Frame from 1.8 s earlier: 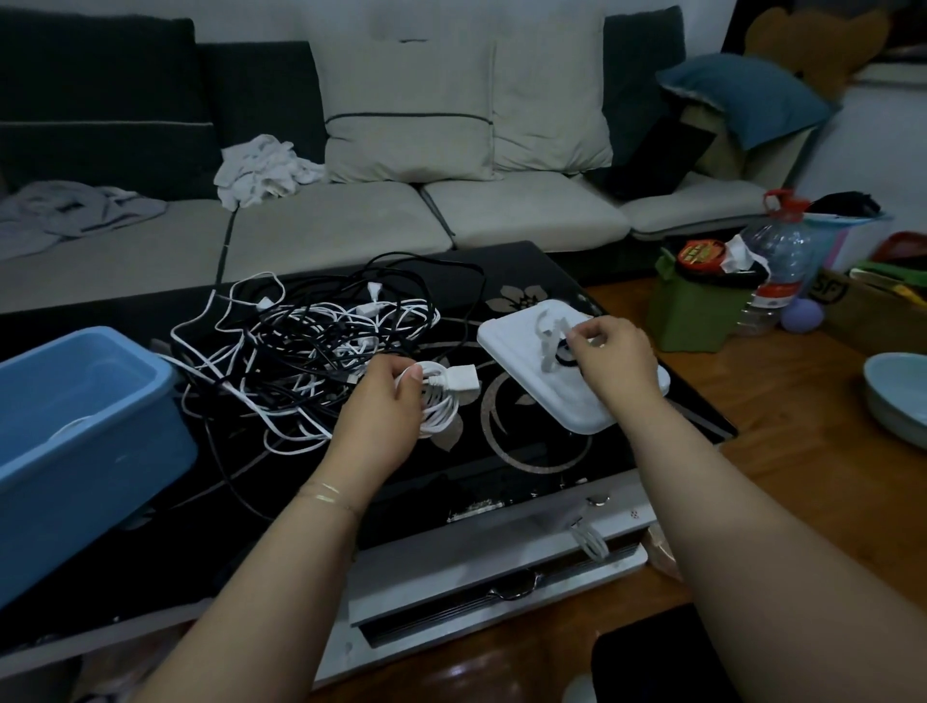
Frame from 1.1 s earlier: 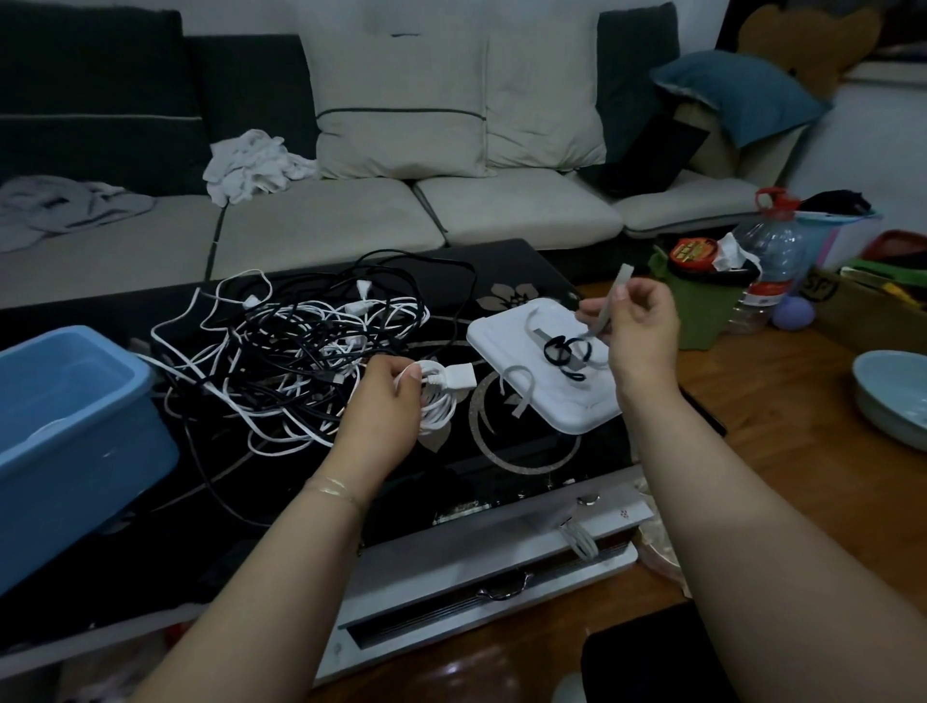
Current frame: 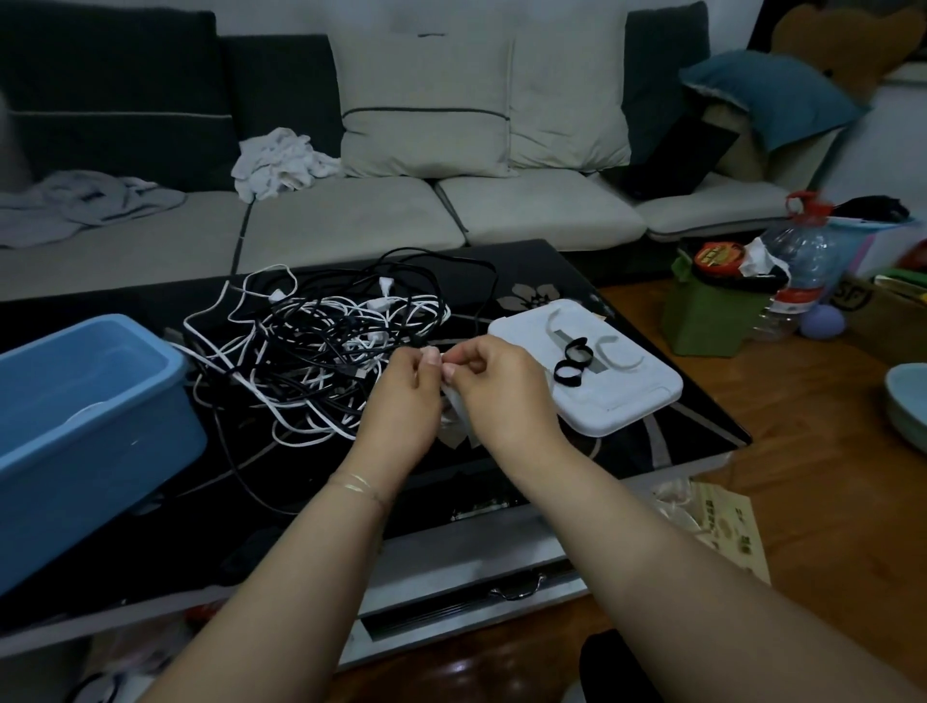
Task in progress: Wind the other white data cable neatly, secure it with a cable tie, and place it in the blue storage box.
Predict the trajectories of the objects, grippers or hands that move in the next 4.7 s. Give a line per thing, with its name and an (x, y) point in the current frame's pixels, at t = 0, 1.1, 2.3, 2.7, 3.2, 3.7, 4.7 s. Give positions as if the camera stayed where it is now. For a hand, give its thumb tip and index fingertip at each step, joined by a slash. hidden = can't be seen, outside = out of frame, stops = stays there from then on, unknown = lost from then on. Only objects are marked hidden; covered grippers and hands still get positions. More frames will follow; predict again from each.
white data cable: (446, 406) (425, 380) (387, 417) (383, 416) (385, 446) (377, 446) (361, 433)
light grey cable tie: (455, 401) (412, 355) (395, 353) (396, 342) (391, 365) (371, 397) (353, 399)
left hand: (429, 343)/(436, 363) (409, 347)/(404, 361) (393, 394)/(385, 397) (392, 383)/(380, 388) (394, 408)/(375, 420) (386, 406)/(360, 400) (352, 374)/(383, 390)
right hand: (447, 359)/(444, 360) (410, 361)/(423, 362) (377, 361)/(404, 387) (377, 346)/(405, 380) (371, 368)/(396, 409) (372, 368)/(386, 420) (349, 400)/(340, 384)

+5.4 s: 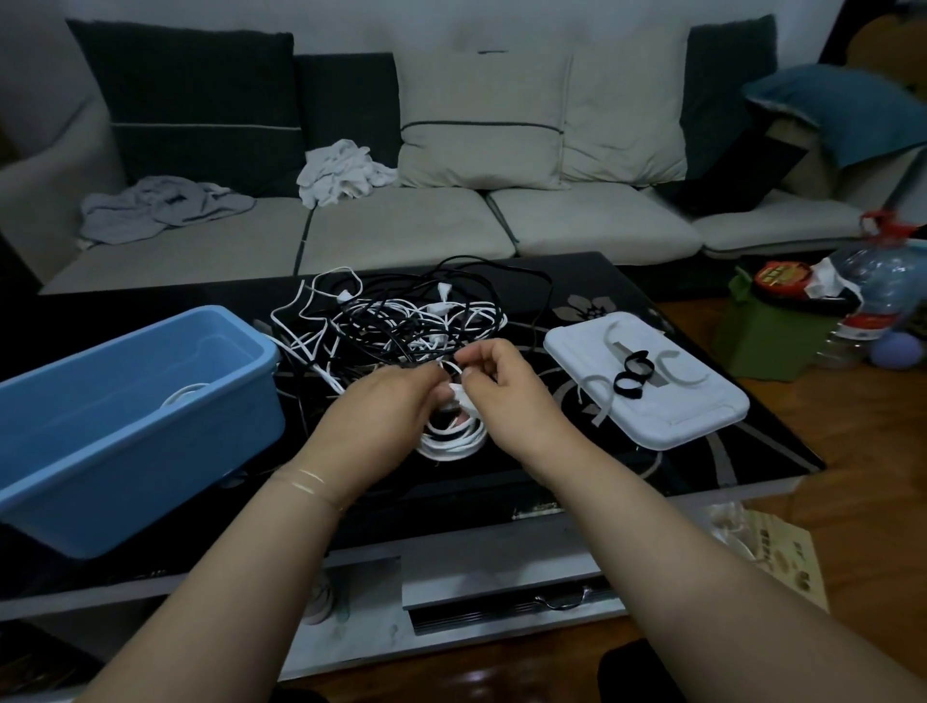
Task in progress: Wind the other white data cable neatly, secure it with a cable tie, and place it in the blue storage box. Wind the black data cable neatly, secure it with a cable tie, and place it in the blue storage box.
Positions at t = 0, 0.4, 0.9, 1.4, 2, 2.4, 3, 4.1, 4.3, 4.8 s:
white data cable: (450, 425) (432, 459) (415, 421) (139, 337) (74, 446) stops
light grey cable tie: (453, 391) (426, 420) (407, 387) (122, 321) hidden hidden hidden hidden hidden hidden
black data cable: (420, 322) (420, 322) (420, 322) (420, 322) (420, 322) (420, 322) (420, 322) (454, 340) (415, 345) (359, 366)
left hand: (450, 381)/(445, 383) (429, 418)/(407, 418) (409, 384)/(391, 382) (118, 330)/(121, 326) (61, 409)/(47, 393) (306, 364)/(295, 364) (366, 362)/(373, 327) (458, 315)/(454, 366) (369, 285)/(383, 320) (293, 286)/(335, 261)
right hand: (466, 369)/(453, 355) (433, 392)/(419, 376) (411, 363)/(409, 341) (384, 373)/(394, 360) (373, 419)/(387, 391) (394, 422)/(401, 412) (424, 412)/(427, 409) (475, 309)/(449, 310) (446, 343)/(455, 354) (436, 359)/(437, 364)

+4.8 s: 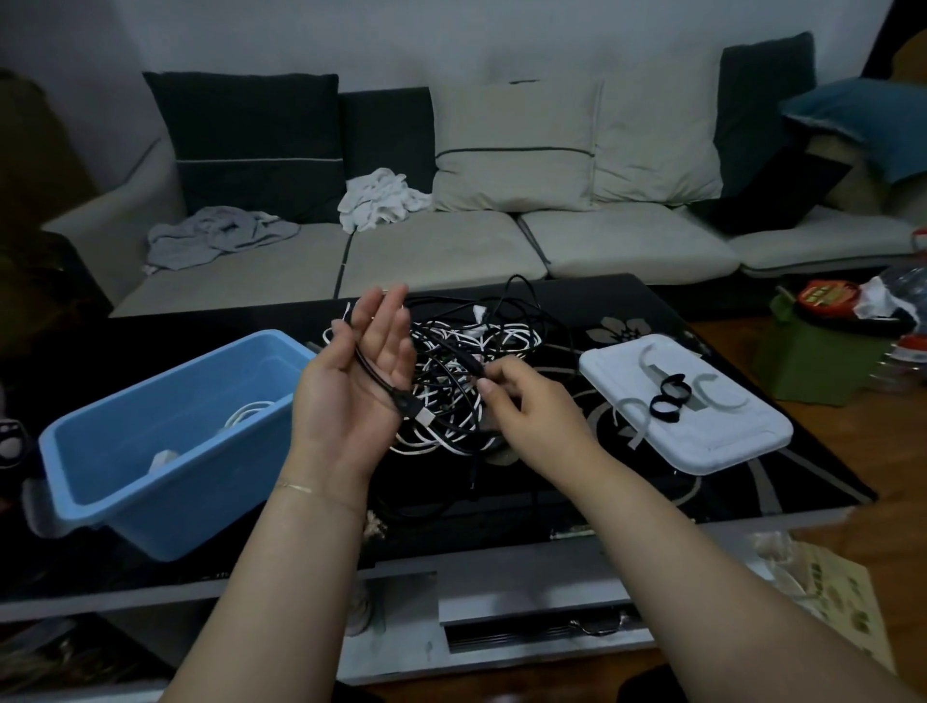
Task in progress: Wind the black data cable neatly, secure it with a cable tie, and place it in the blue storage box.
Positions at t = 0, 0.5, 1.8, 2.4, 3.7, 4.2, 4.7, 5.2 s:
black data cable: (410, 388) (412, 365) (444, 415) (405, 401) (464, 410) (406, 395) (414, 389) (474, 434)
left hand: (353, 316)/(391, 294) (421, 341)/(446, 341) (443, 343)/(500, 349) (379, 321)/(416, 314) (477, 355)/(509, 424) (394, 329)/(442, 322) (409, 334)/(433, 335) (478, 377)/(477, 430)
right hand: (478, 382)/(478, 387) (436, 429)/(445, 429) (507, 360)/(504, 391) (445, 436)/(421, 403) (490, 369)/(496, 392) (472, 422)/(450, 393) (438, 447)/(435, 431) (455, 451)/(491, 446)

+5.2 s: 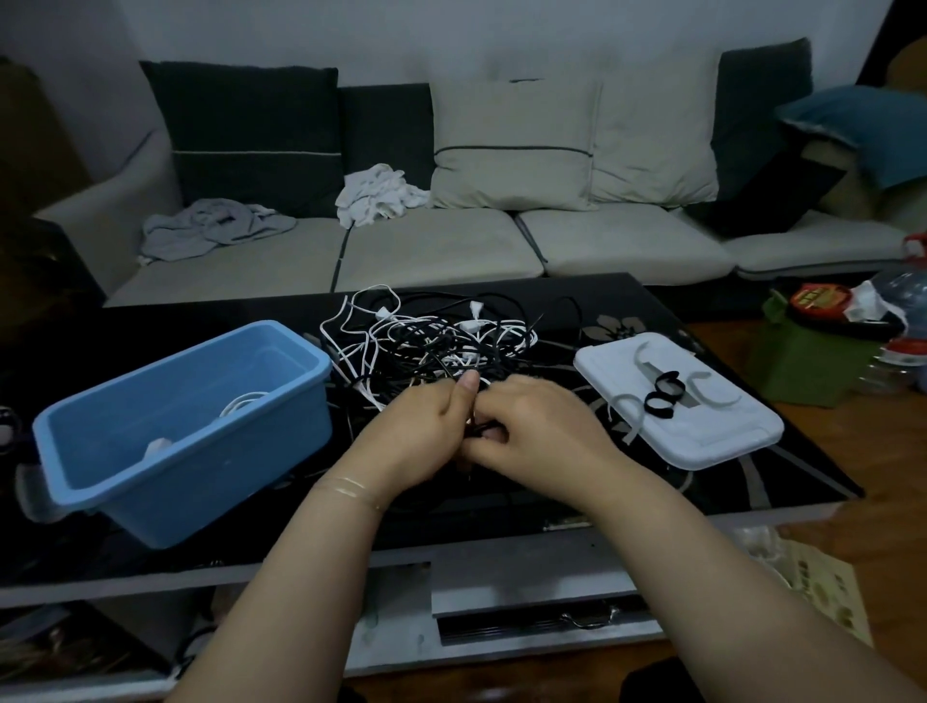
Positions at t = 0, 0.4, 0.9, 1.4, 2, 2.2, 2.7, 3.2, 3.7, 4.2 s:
black data cable: (472, 422) (478, 409) (446, 407) (424, 392) (405, 355) (409, 350) (446, 407) (462, 404) (484, 398) (494, 398)
left hand: (476, 368)/(473, 421) (487, 368)/(483, 425) (455, 335)/(514, 354) (432, 324)/(478, 317) (422, 343)/(408, 315) (438, 365)/(422, 351) (453, 347)/(433, 449) (464, 358)/(460, 419) (496, 360)/(504, 404) (500, 359)/(516, 401)
right hand: (452, 441)/(488, 436) (477, 399)/(511, 401) (501, 351)/(485, 385) (445, 434)/(437, 411) (441, 429)/(431, 411) (446, 445)/(435, 431) (467, 398)/(481, 368) (484, 368)/(464, 371) (504, 343)/(501, 393) (513, 347)/(517, 402)

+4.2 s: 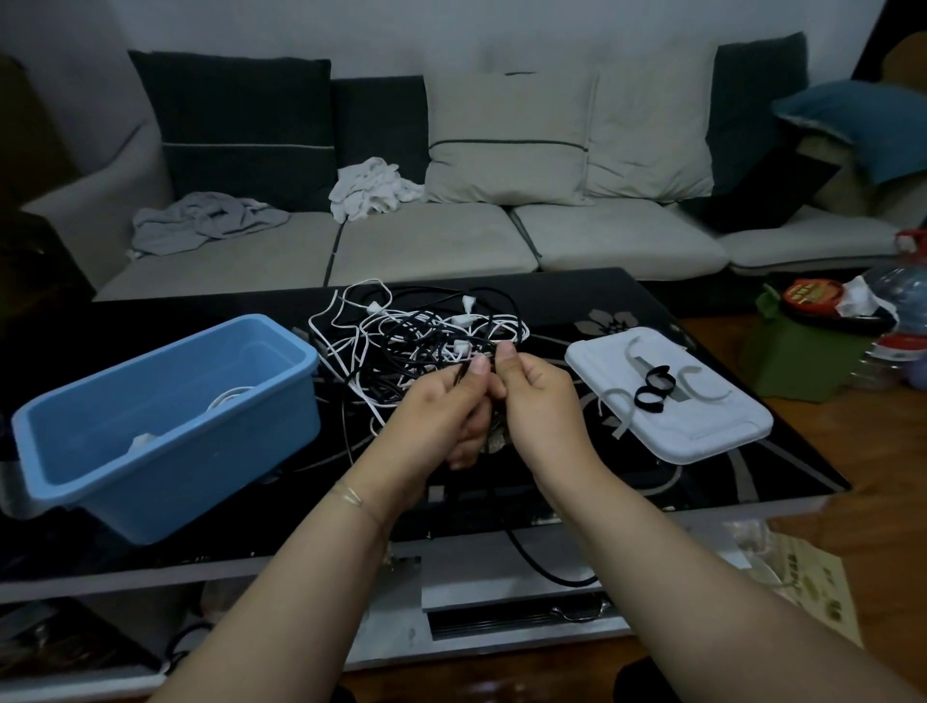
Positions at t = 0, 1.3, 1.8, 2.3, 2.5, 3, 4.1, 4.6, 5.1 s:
black data cable: (479, 391) (425, 394) (438, 372) (477, 400) (469, 404) (435, 400) (464, 375) (482, 397) (482, 400)
left hand: (486, 352)/(502, 395) (410, 324)/(434, 324) (453, 356)/(437, 379) (476, 354)/(480, 418) (476, 350)/(483, 413) (420, 322)/(481, 344) (505, 369)/(463, 384) (481, 361)/(475, 431) (487, 348)/(517, 417)
right hand: (500, 340)/(503, 396) (431, 434)/(426, 423) (446, 433)/(445, 452) (470, 380)/(502, 384) (481, 362)/(484, 376) (487, 372)/(481, 402) (442, 468)/(438, 458) (458, 404)/(470, 365) (499, 338)/(488, 381)

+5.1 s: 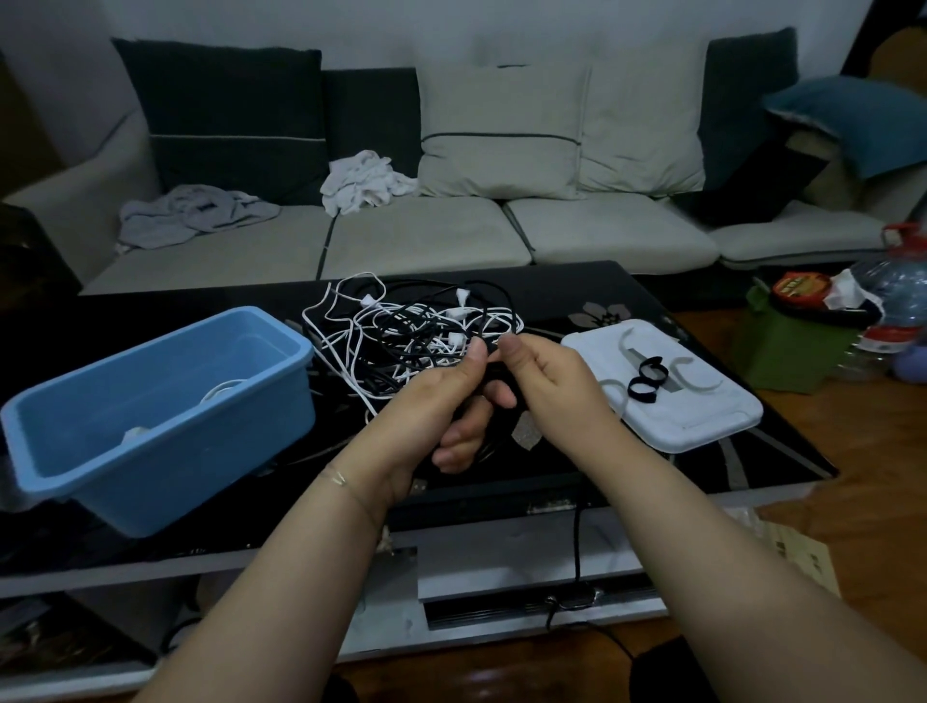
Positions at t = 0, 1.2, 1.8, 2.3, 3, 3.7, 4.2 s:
black data cable: (478, 388) (421, 379) (455, 359) (470, 394) (447, 390) (451, 405) (433, 380)
left hand: (483, 336)/(513, 405) (399, 311)/(451, 324) (475, 349)/(449, 381) (520, 389)/(485, 430) (451, 311)/(504, 342) (443, 305)/(525, 327) (449, 304)/(471, 306)
right hand: (495, 327)/(483, 370) (445, 414)/(448, 434) (444, 426)/(454, 418) (480, 386)/(485, 378) (508, 355)/(484, 373) (491, 352)/(455, 364) (455, 404)/(439, 431)

